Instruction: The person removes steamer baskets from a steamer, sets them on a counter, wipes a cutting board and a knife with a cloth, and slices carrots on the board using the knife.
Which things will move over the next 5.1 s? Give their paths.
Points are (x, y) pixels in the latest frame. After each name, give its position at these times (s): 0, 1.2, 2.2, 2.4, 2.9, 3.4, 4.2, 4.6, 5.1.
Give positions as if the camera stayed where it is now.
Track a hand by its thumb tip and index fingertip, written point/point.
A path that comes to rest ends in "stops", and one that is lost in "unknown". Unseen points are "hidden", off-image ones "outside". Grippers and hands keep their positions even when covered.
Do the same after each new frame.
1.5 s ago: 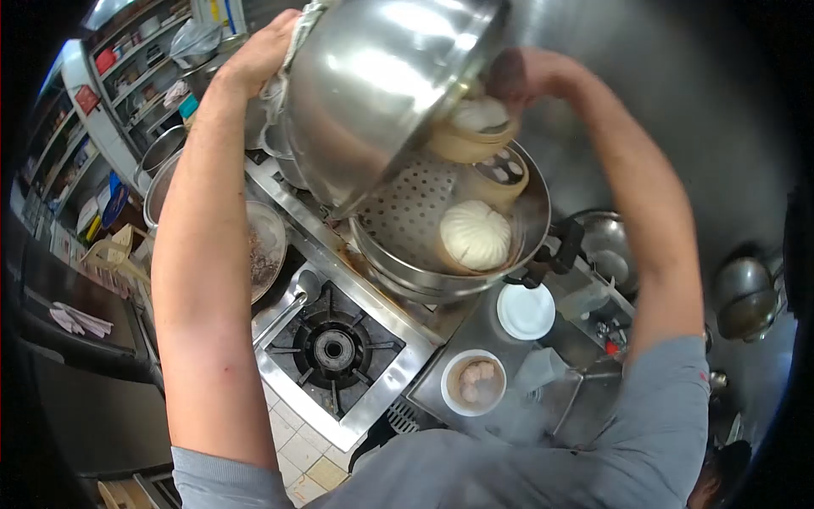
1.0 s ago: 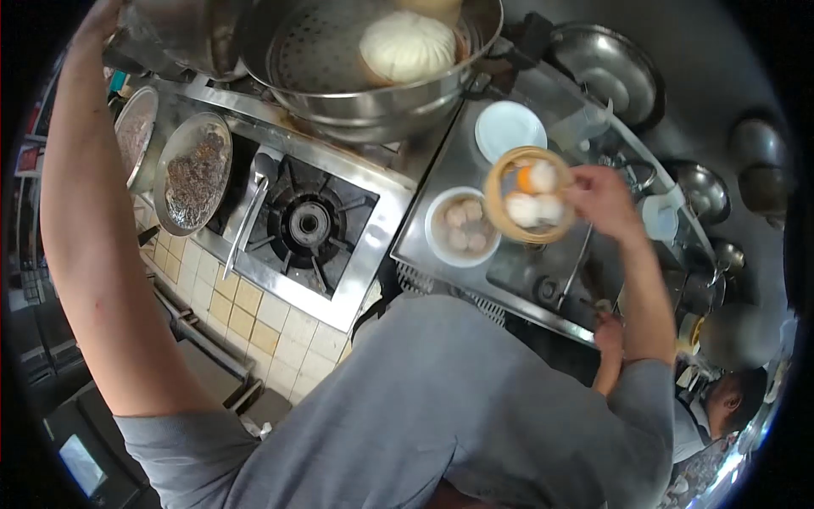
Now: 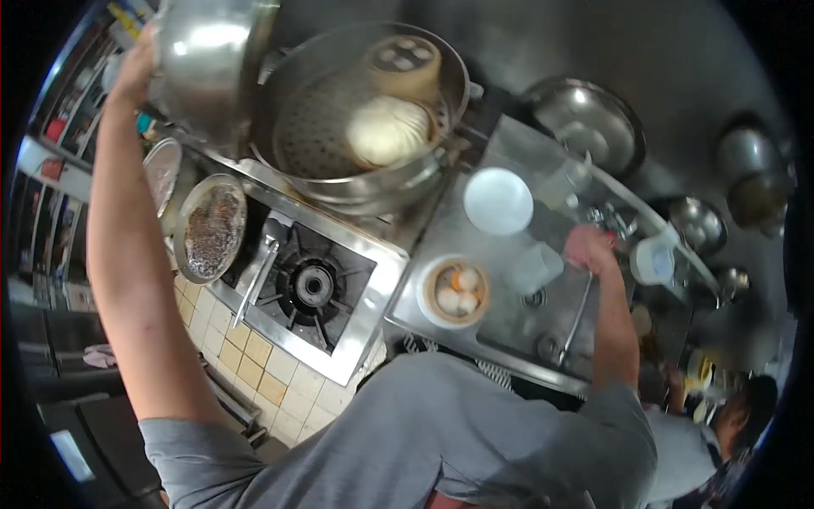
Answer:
domed steel steamer lid: (214, 64) (232, 58) (209, 51) (225, 59) (262, 48) (268, 47) (365, 95) (351, 93) (351, 93)
white folded towel: hidden (158, 59) (156, 30) (165, 24) (168, 61) (173, 53) (339, 19) (323, 25) (323, 25)
bamboo basket with small meat dumplings: (404, 66) (403, 26) (501, 205) stops
bamboo basket with small meat dumplings: hidden (407, 78) (407, 78) (407, 78) (404, 75) (419, 10) (511, 189) (511, 188) (503, 186)
left hand: (151, 30)/(159, 24) (156, 24)/(168, 21) (162, 23)/(168, 19) (159, 24)/(167, 16) (155, 28)/(170, 22) (165, 18)/(179, 12) (350, 1)/outside (336, 17)/outside (420, 313)/(422, 309)
right hand: (583, 243)/(577, 241) (433, 32)/(433, 22) (580, 244)/(577, 242) (592, 233)/(586, 230) (440, 74)/(443, 61) (459, 7)/(456, 3) (535, 217)/(531, 212) (540, 218)/(539, 210) (538, 228)/(540, 224)

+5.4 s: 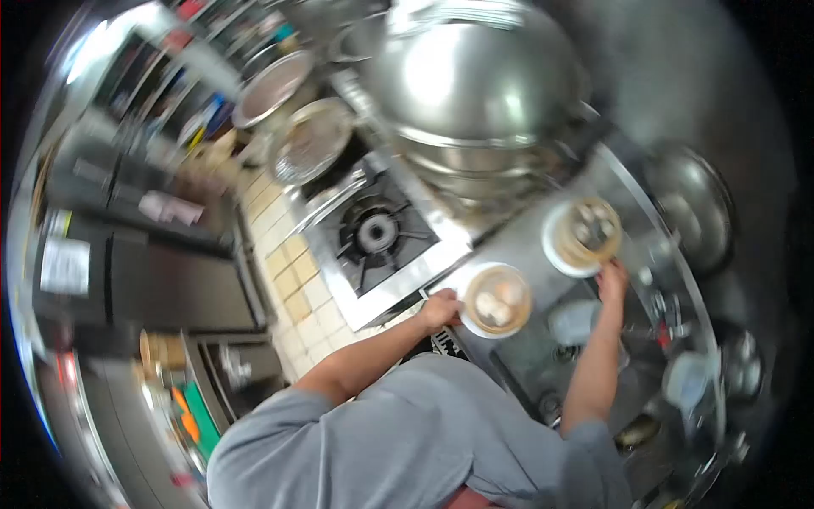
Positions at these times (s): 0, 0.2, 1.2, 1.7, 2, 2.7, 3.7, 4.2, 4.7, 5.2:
bamboo basket with three white dumplings: (497, 299) (504, 299) (349, 335) (257, 447) (263, 507) outside hidden hidden hidden hidden
bamboo basket with small meat dumplings: (574, 244) (570, 242) (560, 281) (355, 370) (253, 419) outside hidden hidden hidden hidden
bamboo basket with small meat dumplings: (591, 228) (592, 227) (596, 262) (384, 332) (237, 394) outside hidden hidden hidden hidden
small white plate: (488, 300) (494, 300) (366, 328) (267, 437) (270, 498) outside hidden hidden hidden hidden
small white plate: (575, 242) (576, 239) (572, 275) (371, 347) (251, 404) outside outside hidden hidden hidden
left hand: (463, 307)/(463, 309) (468, 301)/(470, 293) (337, 349)/(339, 335) (268, 459)/(263, 448) outside outside unknown
right hand: (601, 253)/(602, 253) (602, 255)/(603, 254) (581, 292)/(599, 282) (402, 359)/(403, 338) (246, 405)/(247, 391) outside unknown

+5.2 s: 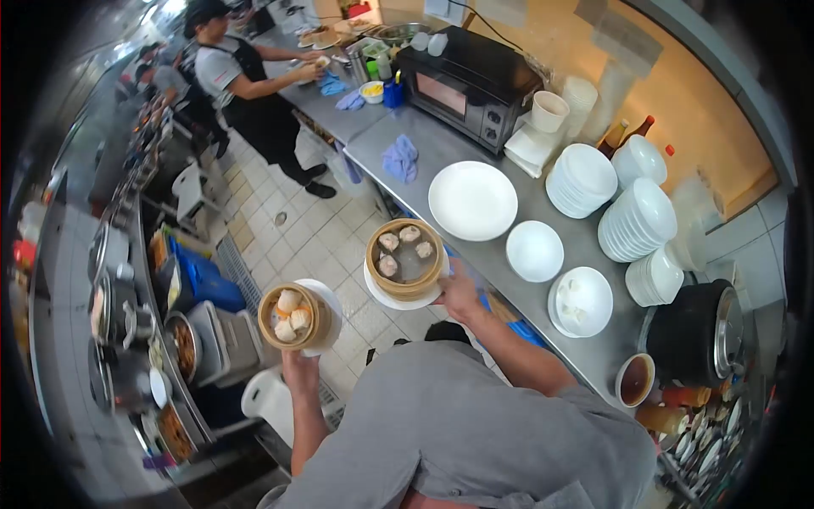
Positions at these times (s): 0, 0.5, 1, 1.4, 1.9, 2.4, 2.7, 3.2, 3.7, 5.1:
bamboo basket with three white dumplings: (289, 317) (291, 136) (308, 100) (314, 87) stops
bamboo basket with small meat dumplings: (401, 289) (356, 174) (343, 130) (344, 117) stops
bamboo basket with small meat dumplings: (406, 255) (357, 145) (338, 106) (337, 99) stops
bamboo basket with pale pink dumplings: (317, 321) (308, 144) (317, 110) (320, 98) stops
small white plate: (309, 318) (300, 143) (312, 108) (318, 94) stops
small white plate: (404, 272) (360, 163) (345, 123) (343, 113) stops
black microwave door: (441, 95) (441, 95) (441, 95) (441, 95) (441, 95) (428, 105) (406, 106) (395, 84) (397, 88) (442, 94)
left hand: (292, 341)/(288, 325) (286, 160)/(290, 155) (300, 122)/(302, 115) (303, 105)/(314, 105) (318, 123)/(320, 115) (387, 101)/(387, 95) (388, 107)/(382, 87) (387, 125)/(399, 103) (386, 126)/(399, 104) (378, 124)/(386, 120)
right hand: (434, 276)/(437, 260) (377, 169)/(385, 160) (349, 129)/(362, 126) (369, 131)/(377, 124) (467, 139)/(494, 151) (436, 152)/(454, 158) (416, 159)/(426, 152) (454, 80)/(474, 79) (459, 90)/(472, 86) (382, 126)/(408, 105)

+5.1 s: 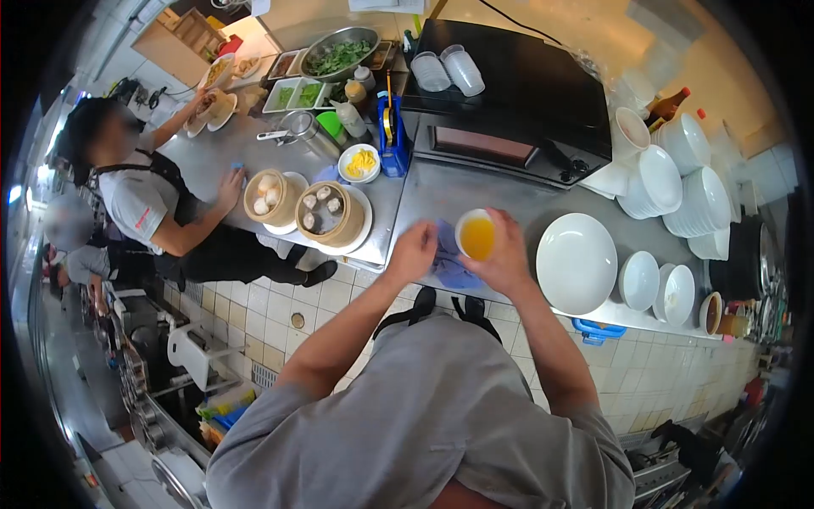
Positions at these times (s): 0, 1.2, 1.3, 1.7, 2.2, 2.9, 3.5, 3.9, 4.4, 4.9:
small cup of yellow sauce: (477, 235) (496, 257) (496, 257) hidden hidden hidden hidden hidden hidden hidden
left hand: (437, 238)/(441, 225) (627, 407)/(626, 404) (653, 409)/(653, 406) (712, 406)/(718, 404) (738, 401)/(740, 399) (769, 376)/(769, 375) (777, 354)/(776, 352) unknown
right hand: (468, 257)/(491, 209) (669, 445)/(666, 443) (692, 427)/(689, 423) (621, 463)/(618, 462) (671, 440)/(667, 442) (705, 423)/(701, 424) (755, 390)/(753, 392) (780, 340)/(780, 338) unknown

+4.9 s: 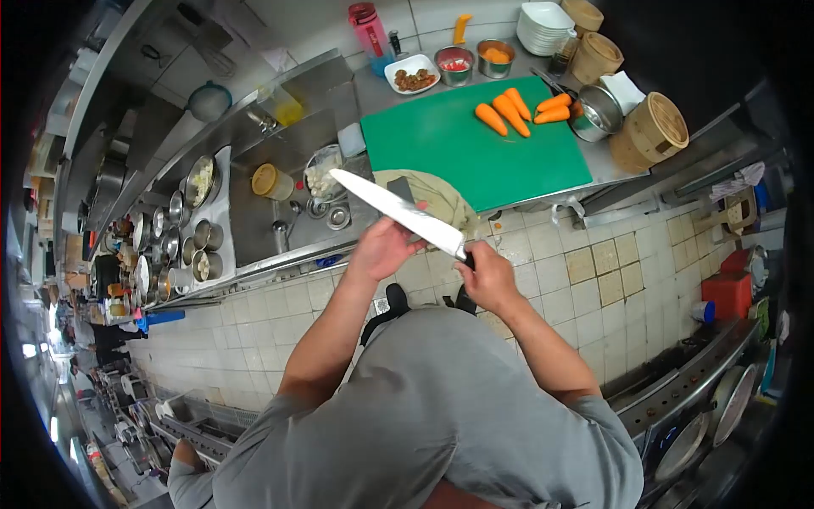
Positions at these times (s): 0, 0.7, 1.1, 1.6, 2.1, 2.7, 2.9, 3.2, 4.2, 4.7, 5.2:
large knife with black handle: (410, 219) (471, 203) (411, 190) (390, 193) (382, 194) (371, 193) (371, 196) (372, 201) (363, 190) (444, 161) (453, 161)
gray sharpening stone: (399, 190) (399, 190) (399, 190) hidden hidden hidden hidden hidden hidden (391, 197) (40, 215)
left hand: (393, 209)/(411, 203) (427, 216)/(435, 200) (396, 235)/(420, 204) (344, 198)/(376, 164) (341, 197)/(372, 164) (296, 160)/(324, 131) (268, 138)/(298, 115) (270, 137)/(302, 120) (335, 189)/(364, 178) (391, 207)/(364, 196) (47, 201)/(32, 221)
right hand: (460, 265)/(468, 249) (483, 250)/(471, 264) (431, 242)/(416, 253) (420, 248)/(416, 265) (416, 251)/(411, 269) (408, 250)/(408, 272) unknown

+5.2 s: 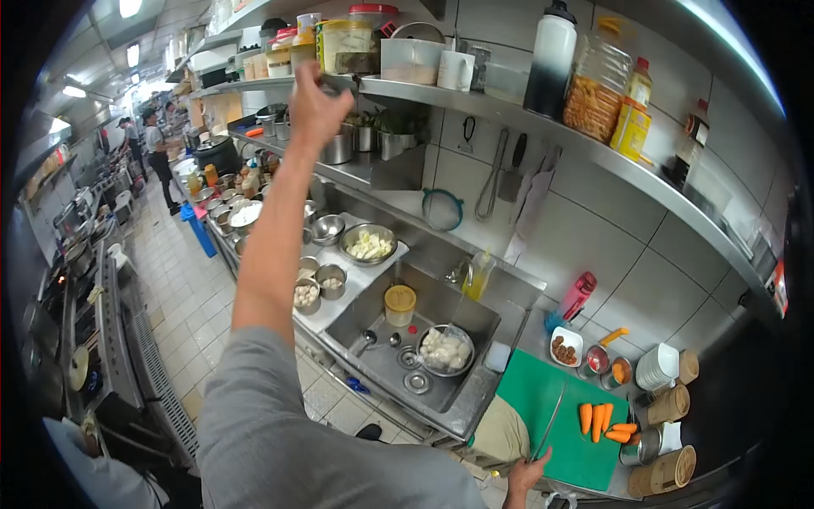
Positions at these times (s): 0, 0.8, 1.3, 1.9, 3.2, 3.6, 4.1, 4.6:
large knife with black handle: (548, 429) (559, 399) (505, 506) outside (566, 303) (520, 188) (515, 201) (544, 294)
pale yellow-green cloth: (500, 433) (485, 430) (429, 402) (504, 320) (516, 305) stops
long pale lavender towel: (532, 210) (532, 210) (532, 210) (532, 210) (516, 216) (534, 227) (540, 234) (517, 229)
left hand: (351, 93)/(319, 68) (447, 384)/(467, 360) (426, 392)/(434, 389) (502, 309)/(510, 305) (501, 199)/(516, 198) (535, 232)/(542, 233) (539, 230)/(538, 235) (521, 222)/(521, 219)
right hand: (526, 462)/(553, 447) (503, 416)/(535, 413) outside outside (559, 357)/(567, 361) (549, 240)/(556, 239) (540, 248)/(545, 248) (547, 337)/(550, 337)

